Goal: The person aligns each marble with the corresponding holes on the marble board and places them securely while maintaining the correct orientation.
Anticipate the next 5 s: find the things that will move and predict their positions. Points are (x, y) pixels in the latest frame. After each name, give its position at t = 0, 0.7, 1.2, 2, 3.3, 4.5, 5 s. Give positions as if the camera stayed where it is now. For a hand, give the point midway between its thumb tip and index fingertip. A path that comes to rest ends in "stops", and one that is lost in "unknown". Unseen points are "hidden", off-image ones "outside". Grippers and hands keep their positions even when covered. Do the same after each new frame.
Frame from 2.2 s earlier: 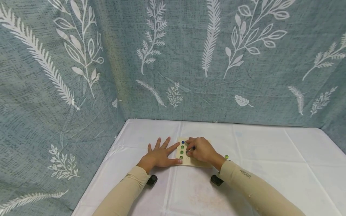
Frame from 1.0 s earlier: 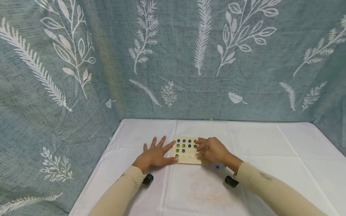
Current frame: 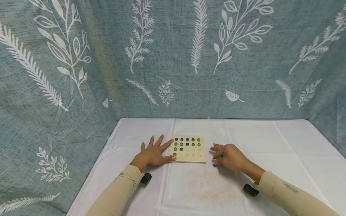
blue glass marble: (215, 165) (215, 164) (214, 163) (211, 158) (201, 153) (193, 151) (191, 149)
right hand: (205, 160) (206, 163) (206, 162) (202, 156) (194, 152) (187, 149) (184, 147)

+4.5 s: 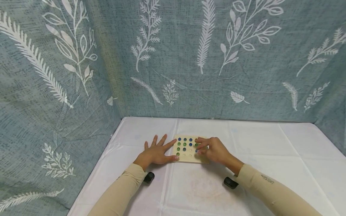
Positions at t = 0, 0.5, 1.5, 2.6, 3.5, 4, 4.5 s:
blue glass marble: (197, 151) (194, 149) (190, 149) stops
right hand: (190, 150) (187, 148) (184, 147) (182, 148) (186, 146) (200, 147) (211, 157)

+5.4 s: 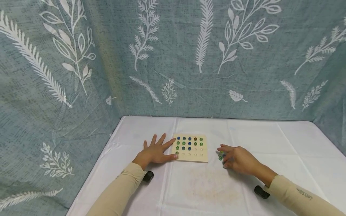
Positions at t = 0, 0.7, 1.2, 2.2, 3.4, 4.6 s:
teal glass marble: (223, 161) (223, 160) (219, 157) (202, 155) (190, 153) (189, 154)
right hand: (215, 163) (215, 159) (211, 156) (194, 154) (182, 152) (190, 149)

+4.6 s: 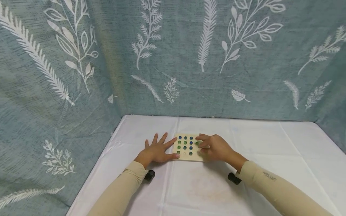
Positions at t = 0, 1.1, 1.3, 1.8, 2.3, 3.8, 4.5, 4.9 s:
blue glass marble: hidden (227, 153) (226, 154) (226, 153) (220, 152) (199, 148) (196, 148) (196, 148)
right hand: (192, 148) (216, 154) (216, 155) (217, 152) (211, 151) (191, 148) (188, 147) (188, 147)

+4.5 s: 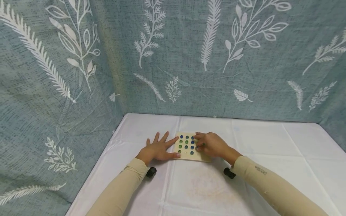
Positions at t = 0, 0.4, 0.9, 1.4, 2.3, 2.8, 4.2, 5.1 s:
green glass marble: (223, 158) (223, 158) (223, 158) (223, 158) (223, 158) (222, 157) (210, 156) (199, 153)
right hand: (189, 147) (189, 146) (190, 146) (200, 146) (214, 157) (213, 158) (202, 155) (192, 152)

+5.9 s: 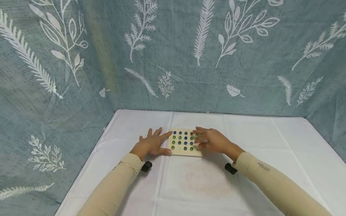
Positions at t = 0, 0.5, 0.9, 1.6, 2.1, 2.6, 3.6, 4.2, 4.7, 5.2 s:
yellow-green glass marble: hidden hidden (218, 146) (217, 150) (213, 150) (210, 149) (202, 147) (199, 146) (197, 144) (197, 144)
right hand: (189, 144) (204, 144) (207, 147) (208, 152) (205, 150) (203, 149) (195, 147) (192, 146) (191, 144) (190, 143)

